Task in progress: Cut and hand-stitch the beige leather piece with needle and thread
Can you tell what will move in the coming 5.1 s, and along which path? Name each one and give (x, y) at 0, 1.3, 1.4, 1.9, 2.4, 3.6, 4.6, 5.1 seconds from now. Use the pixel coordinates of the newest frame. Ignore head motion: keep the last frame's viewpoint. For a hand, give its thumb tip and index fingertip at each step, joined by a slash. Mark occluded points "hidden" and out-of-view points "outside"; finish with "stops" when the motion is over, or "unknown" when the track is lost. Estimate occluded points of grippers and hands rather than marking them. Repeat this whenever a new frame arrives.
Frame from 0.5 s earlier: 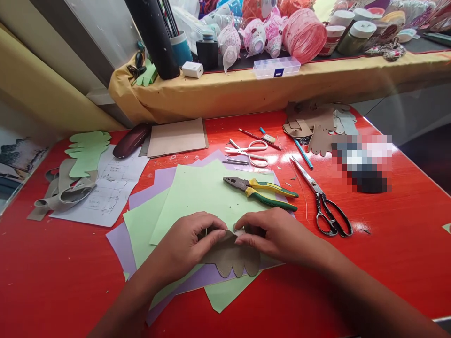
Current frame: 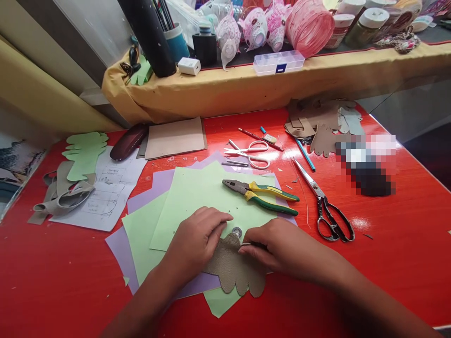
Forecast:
beige scalloped leather piece: (237, 265) (239, 270) (239, 270) (237, 269) (239, 268) (235, 249) stops
small round silver metal disc: (237, 233) (243, 217) (235, 208) (219, 226) (230, 218) hidden hidden hidden
left hand: (223, 225)/(234, 225) (242, 218)/(243, 214) (234, 210)/(235, 205) (215, 225)/(219, 221) (226, 218)/(232, 210) (226, 216)/(224, 222) (227, 215)/(231, 216) (227, 214)/(235, 216)
right hand: (244, 249)/(256, 255) (243, 238)/(245, 238) (242, 238)/(244, 239) (242, 239)/(244, 239) (242, 235)/(243, 235) (237, 220)/(238, 223) stops

